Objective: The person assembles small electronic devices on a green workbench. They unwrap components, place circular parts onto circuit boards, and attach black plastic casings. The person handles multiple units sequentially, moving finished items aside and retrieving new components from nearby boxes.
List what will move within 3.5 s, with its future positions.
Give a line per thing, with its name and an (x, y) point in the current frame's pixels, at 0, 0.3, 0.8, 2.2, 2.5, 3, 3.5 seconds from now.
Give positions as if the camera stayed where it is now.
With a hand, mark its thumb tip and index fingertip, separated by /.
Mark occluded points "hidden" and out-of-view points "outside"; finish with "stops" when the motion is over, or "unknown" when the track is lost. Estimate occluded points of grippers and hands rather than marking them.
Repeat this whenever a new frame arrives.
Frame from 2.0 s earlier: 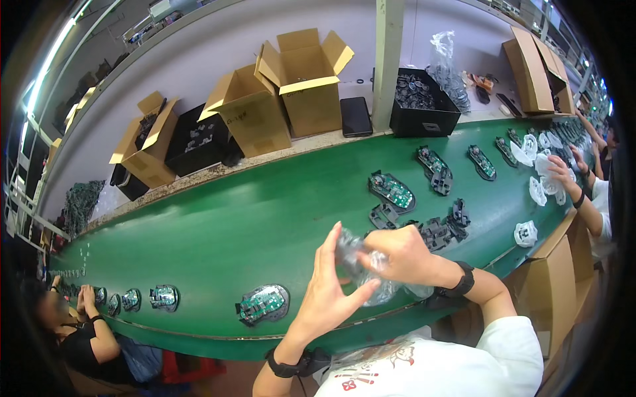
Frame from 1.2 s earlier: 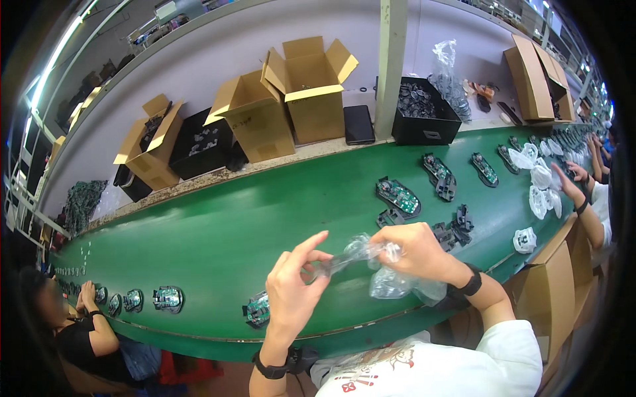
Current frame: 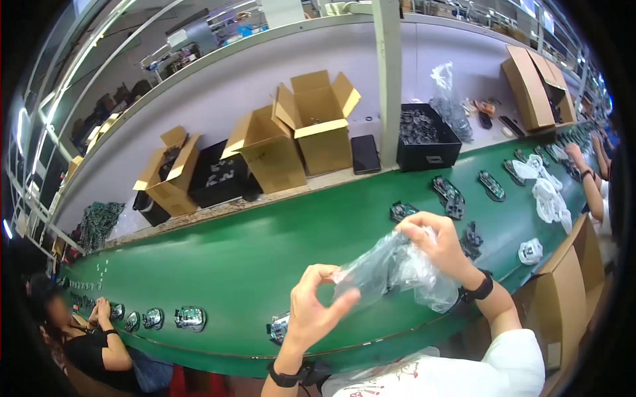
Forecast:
clear plastic bag: (399, 270) (399, 264) (398, 261) (384, 295) (365, 300) (343, 296) (357, 298)
left hand: (361, 297)/(344, 273) (364, 320)/(348, 265) (344, 281)/(341, 278) (377, 314)/(367, 314) (373, 319)/(361, 321) (352, 303)/(349, 302) (388, 320)/(373, 322)
right hand: (405, 232)/(401, 231) (401, 221)/(391, 227) (397, 231)/(389, 229) (366, 305)/(347, 274) (350, 265)/(336, 259) (341, 294)/(329, 263) (346, 304)/(335, 291)

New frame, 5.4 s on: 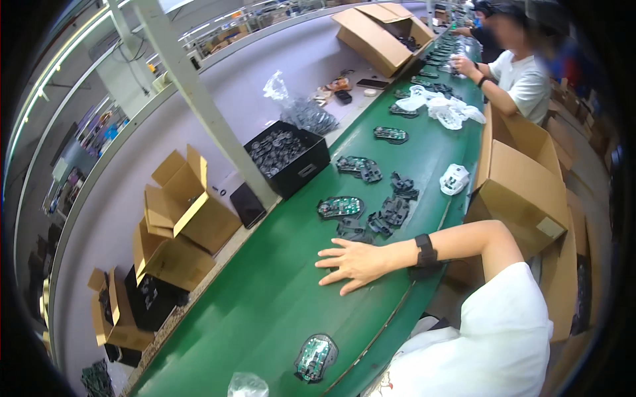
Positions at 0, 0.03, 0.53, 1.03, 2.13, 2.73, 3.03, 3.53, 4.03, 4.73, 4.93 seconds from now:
clear plastic bag: (247, 386) (244, 385) (265, 391) hidden outside (296, 384) (288, 383) (446, 243) (516, 298) hidden hidden
pile of black plastic parts: (381, 218) (381, 218) (397, 185) (418, 145) (423, 135) stops
left hand: outside outside outside outside outside (304, 385)/(278, 377) (311, 395)/(261, 377) (252, 393)/(237, 388) (232, 393)/(216, 389) outside outside
right hand: (345, 297)/(321, 284) (346, 291)/(323, 278) (377, 234)/(374, 227) (414, 161)/(414, 154) (383, 176)/(380, 164) (313, 379)/(289, 379) (315, 384)/(292, 381) (452, 259)/(457, 256) (517, 297)/(518, 296) (514, 287)/(517, 288) (524, 278)/(524, 282)

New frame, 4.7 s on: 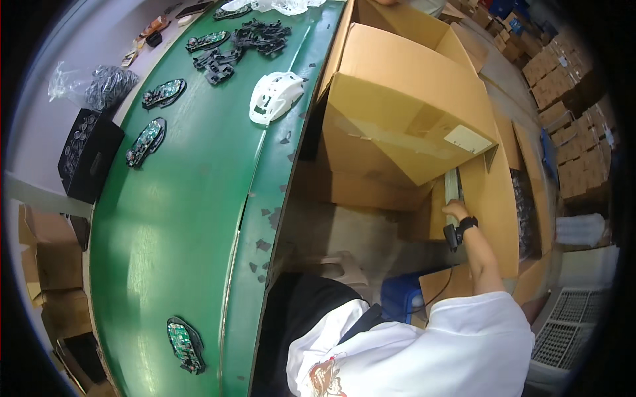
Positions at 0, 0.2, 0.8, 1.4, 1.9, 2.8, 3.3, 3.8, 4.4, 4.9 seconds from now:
white mouse shell: (275, 96) (275, 96) (275, 96) (248, 83) (220, 74) stops
mouse base with circuit board: (185, 344) (185, 344) (185, 344) (185, 344) (185, 344) (185, 344) (185, 344) (192, 315) (185, 366) (188, 363)
handful of scroll wheels: hidden hidden hidden hidden hidden hidden (100, 129) (92, 171) (146, 334) (151, 331)
left hand: outside outside outside outside outside outside (168, 369)/(147, 362) (216, 331)/(187, 306) (205, 372)/(191, 355) (220, 375)/(194, 361)
right hand: (444, 208)/(449, 207) (455, 198)/(456, 201) (425, 215)/(434, 211) (286, 117)/(285, 112) (102, 203)/(100, 196) (101, 159)/(100, 148) (93, 142)/(92, 134) (69, 193)/(73, 184) (158, 353)/(145, 347) (148, 333)/(131, 330)

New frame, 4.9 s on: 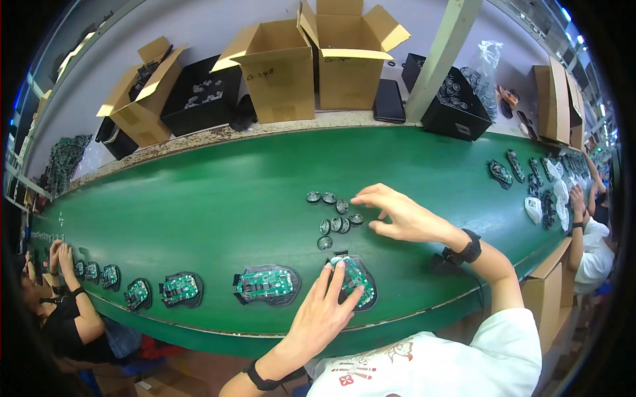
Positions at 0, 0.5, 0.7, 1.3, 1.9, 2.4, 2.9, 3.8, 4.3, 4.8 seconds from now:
mouse base with circuit board: (353, 281) (371, 286) (378, 285) (380, 283) (384, 280) (385, 276) (379, 277) (378, 277) (391, 268) (443, 171)
mouse base with circuit board: (266, 284) (266, 284) (266, 284) (266, 284) (266, 284) (266, 284) (266, 284) (266, 284) (306, 269) (295, 273)
round scroll wheel: (357, 219) (365, 226) (374, 268) (372, 264) (375, 263) (379, 261) (364, 272) (366, 270) (379, 260) (441, 160)
left hand: (348, 312)/(362, 287) (354, 318)/(373, 288) (361, 316)/(377, 285) (364, 314)/(379, 282) (366, 314)/(383, 281) (366, 313)/(384, 280) (351, 314)/(376, 286) (348, 308)/(379, 286) (302, 300)/(305, 261) (283, 303)/(293, 274)
right hand: (372, 230)/(353, 203) (375, 237)/(361, 225) (388, 271)/(371, 258) (383, 274)/(375, 256) (390, 276)/(376, 255) (394, 280)/(382, 257) (407, 289)/(400, 272) (396, 300)/(392, 292) (401, 297)/(403, 274) (442, 196)/(449, 185)

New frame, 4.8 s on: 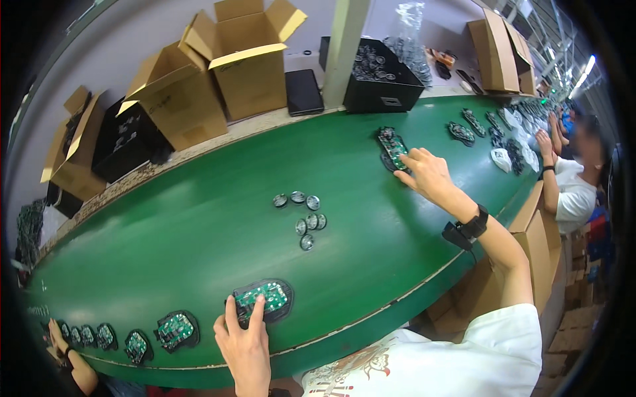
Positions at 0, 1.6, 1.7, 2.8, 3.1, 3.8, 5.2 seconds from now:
mouse base with circuit board: (261, 302) (320, 291) (320, 291) (323, 292) (326, 291) (328, 288) (320, 289)
round scroll wheel: (389, 138) hidden hidden (404, 132) stops
round scroll wheel: (307, 242) (307, 242) (307, 242) (308, 277) (309, 276) (315, 276) (303, 286)
left hand: (263, 331)/(261, 301) (327, 326)/(331, 292) (327, 326)/(332, 292) (323, 323)/(327, 292) (325, 322)/(331, 292) (326, 322)/(330, 289) (310, 326)/(325, 298)
right hand: (399, 175)/(403, 161) (372, 164)/(363, 147) (366, 174)/(353, 158) (334, 283)/(315, 268) (340, 284)/(315, 268) (345, 289)/(321, 272) (346, 304)/(343, 294)

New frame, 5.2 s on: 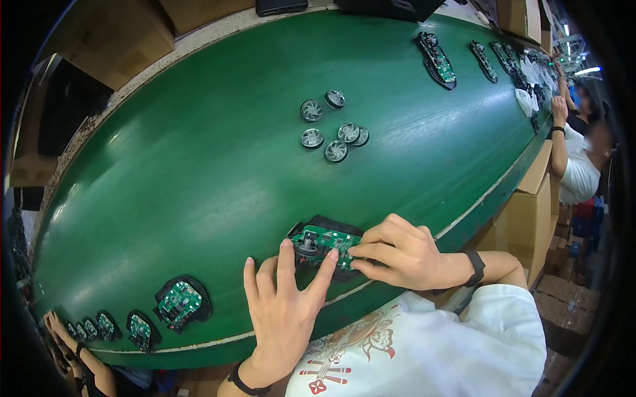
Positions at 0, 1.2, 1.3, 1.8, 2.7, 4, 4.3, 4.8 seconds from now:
mouse base with circuit board: (328, 247) (401, 68) (387, 60) stops
mouse base with circuit board: (183, 303) (224, 249) (245, 251) (299, 250) (317, 245) (325, 236) stops
round scroll wheel: (306, 248) (393, 53) (379, 45) stops
round scroll wheel: (348, 132) (348, 132) (348, 132) (368, 125) (311, 217) (320, 219) stops
left hand: (314, 288)/(333, 255) (222, 293)/(212, 258) (242, 288)/(247, 250) (274, 283)/(300, 247) (302, 273)/(316, 241) (306, 268)/(326, 234) (306, 268)/(325, 238) (308, 281)/(313, 235)
right hand: (360, 262)/(357, 250) (403, 117)/(408, 92) (388, 108)/(385, 80) (370, 137)/(359, 118) (317, 238)/(286, 220) (340, 236)/(306, 213) (346, 239)/(317, 217) (349, 237)/(319, 214)

